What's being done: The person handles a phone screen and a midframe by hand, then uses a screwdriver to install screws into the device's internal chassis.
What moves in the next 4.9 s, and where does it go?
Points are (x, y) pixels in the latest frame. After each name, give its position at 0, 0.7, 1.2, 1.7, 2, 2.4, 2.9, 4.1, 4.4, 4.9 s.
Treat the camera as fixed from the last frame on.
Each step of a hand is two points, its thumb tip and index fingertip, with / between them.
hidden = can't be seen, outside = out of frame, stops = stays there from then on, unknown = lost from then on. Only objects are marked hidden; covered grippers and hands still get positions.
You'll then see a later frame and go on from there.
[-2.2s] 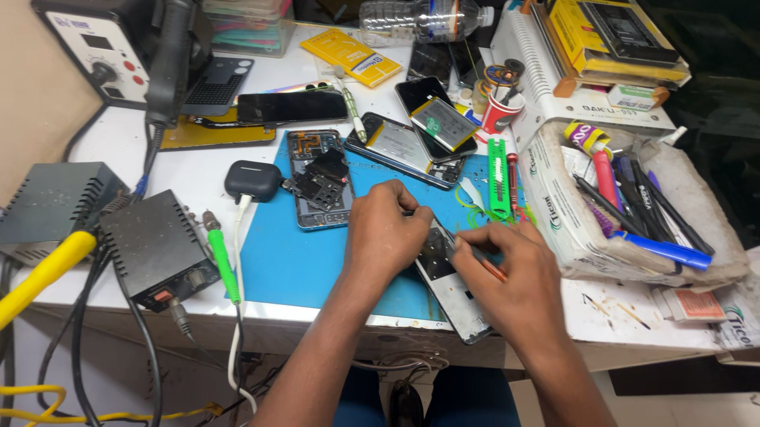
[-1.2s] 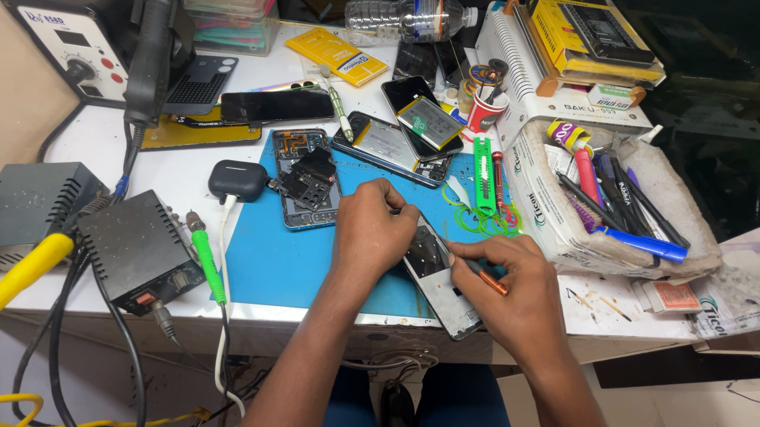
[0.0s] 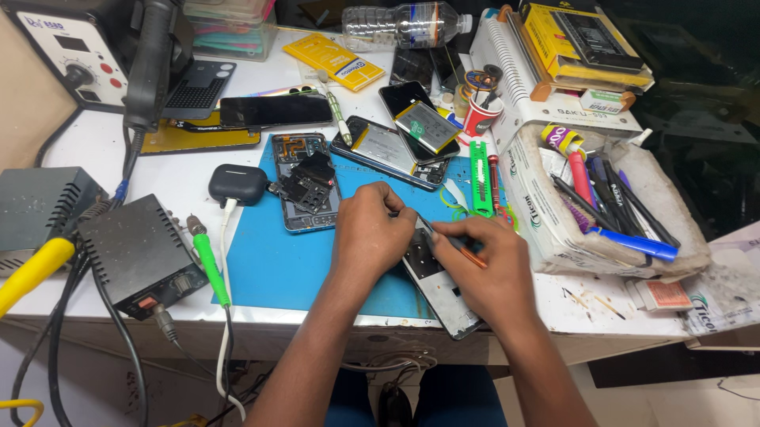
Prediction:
silver and black phone midframe: (436, 274) (439, 275) (440, 278) (436, 276) (436, 276) (419, 241) (391, 268) (387, 261) (387, 257) (384, 264)
orange and black precision screwdriver: (461, 248) (464, 241) (462, 234) (544, 240) (539, 250) (533, 272) (592, 263) (498, 294) (488, 295) (497, 288)
left hand: (408, 209)/(397, 215) (408, 212)/(398, 217) (408, 213)/(399, 216) (409, 213)/(402, 214) (411, 211)/(399, 203) (399, 183)/(389, 168) (437, 227)/(421, 194) (446, 279)/(422, 216) (447, 279)/(420, 222) (443, 278)/(417, 212)
right hand: (437, 244)/(440, 226) (438, 236)/(440, 224) (435, 232)/(433, 218) (511, 249)/(511, 228) (513, 260)/(511, 252) (508, 265)/(507, 251) (556, 268)/(547, 263) (478, 286)/(482, 270) (470, 286)/(478, 272) (474, 283)/(478, 263)

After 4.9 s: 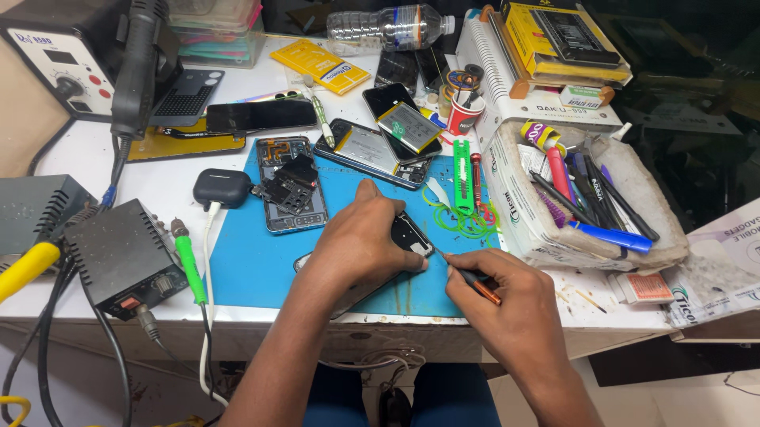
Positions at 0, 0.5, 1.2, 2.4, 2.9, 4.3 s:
orange and black precision screwdriver: (471, 279) (462, 262) (458, 257) (455, 263) (457, 262) (452, 249)
left hand: (420, 271)/(396, 207) (421, 267)/(395, 217) (416, 268)/(392, 209) (415, 268)/(391, 201) (416, 270)/(392, 198) (411, 271)/(379, 155)
right hand: (448, 274)/(453, 255) (441, 259)/(446, 243) (437, 251)/(445, 241) (432, 256)/(436, 240) (435, 255)/(440, 242) (429, 236)/(432, 227)

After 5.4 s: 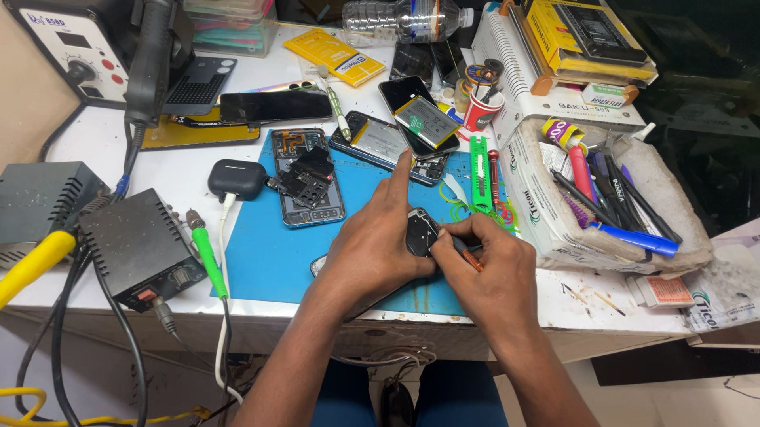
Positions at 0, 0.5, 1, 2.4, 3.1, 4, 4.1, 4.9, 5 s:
orange and black precision screwdriver: (462, 249) (459, 244) (463, 245) (464, 234) (472, 244) (460, 249) (458, 247) (466, 241) (468, 244)

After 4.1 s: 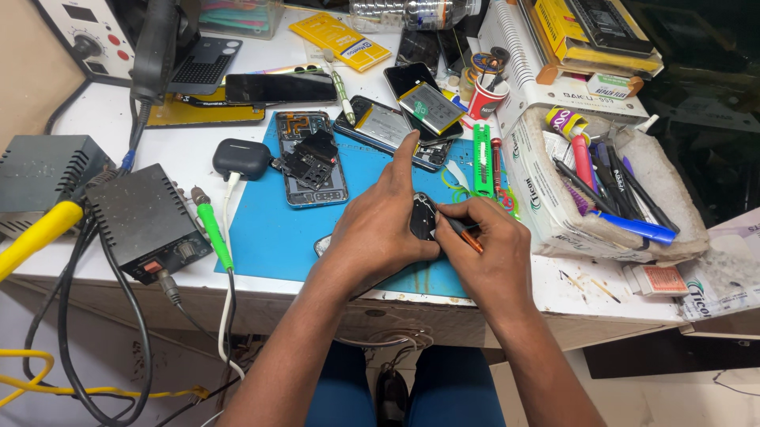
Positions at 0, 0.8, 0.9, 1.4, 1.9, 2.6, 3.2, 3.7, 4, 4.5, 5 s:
silver and black phone midframe: (384, 242) (380, 245) (380, 244) (379, 243) (385, 244) (396, 239) (438, 201) (394, 205) (390, 203) (389, 198) (390, 193)
orange and black precision screwdriver: (461, 231) (469, 226) (471, 229) (463, 229) (475, 213) (577, 194) (577, 204) (549, 214) (512, 275) (490, 272) (481, 273)
left hand: (434, 252)/(406, 129) (439, 255)/(399, 128) (436, 253)/(396, 129) (435, 251)/(399, 128) (440, 259)/(402, 128) (449, 276)/(447, 130) (457, 247)/(334, 164) (389, 170)/(362, 148) (388, 174)/(358, 132) (387, 169)/(360, 126) (387, 160)/(371, 129)
right hand: (440, 222)/(447, 210) (442, 215)/(445, 207) (444, 217)/(447, 209) (439, 219)/(446, 211) (449, 203)/(451, 195) (567, 199)/(536, 212) (510, 213)/(547, 221) (546, 220)/(511, 234) (485, 254)/(477, 242) (463, 262)/(464, 253) (457, 262)/(461, 248)

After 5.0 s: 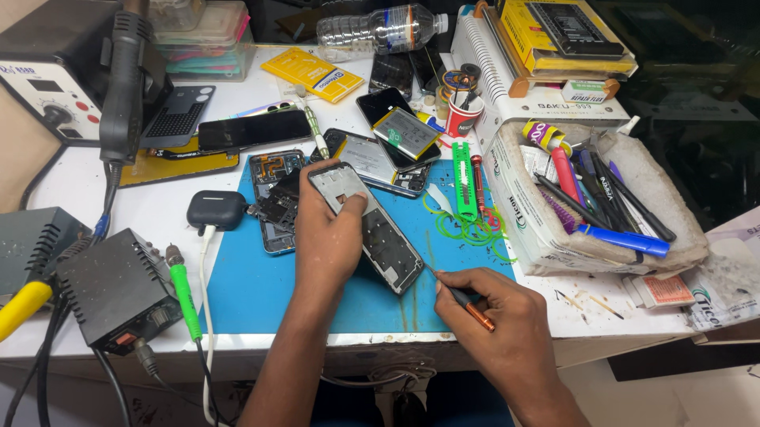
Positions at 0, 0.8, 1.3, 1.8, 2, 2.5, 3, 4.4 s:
silver and black phone midframe: (366, 227) (365, 225) (378, 236) stops
orange and black precision screwdriver: (465, 302) (465, 295) (496, 310) (479, 312) (472, 313) (462, 319) (467, 312) (478, 300)
left hand: (358, 194)/(340, 164) (355, 196)/(339, 173) (369, 202)/(345, 174) (368, 201)/(345, 169) (369, 202)/(344, 170) (368, 202)/(343, 173) (368, 203)/(344, 176) (367, 205)/(340, 179)
right hand: (439, 294)/(443, 278) (438, 286)/(442, 270) (466, 292)/(466, 284) (453, 303)/(456, 287) (447, 305)/(454, 286) (440, 308)/(447, 293) (444, 301)/(446, 284) (450, 292)/(455, 284)

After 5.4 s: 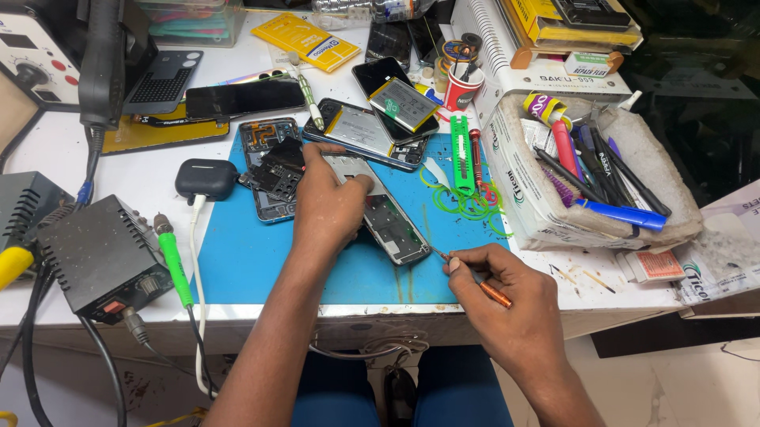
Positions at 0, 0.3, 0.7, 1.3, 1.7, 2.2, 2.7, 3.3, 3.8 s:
orange and black precision screwdriver: (480, 281) (480, 280) (479, 272) (472, 265) (464, 260) (468, 275) (464, 268) (467, 268) (473, 273)
right hand: (456, 268)/(454, 264) (455, 266)/(454, 263) (453, 258)/(456, 261) (449, 250)/(453, 258) (444, 248)/(453, 252) (442, 258)/(449, 257) (438, 255)/(447, 254) (441, 255)/(448, 255) (445, 257)/(452, 258)

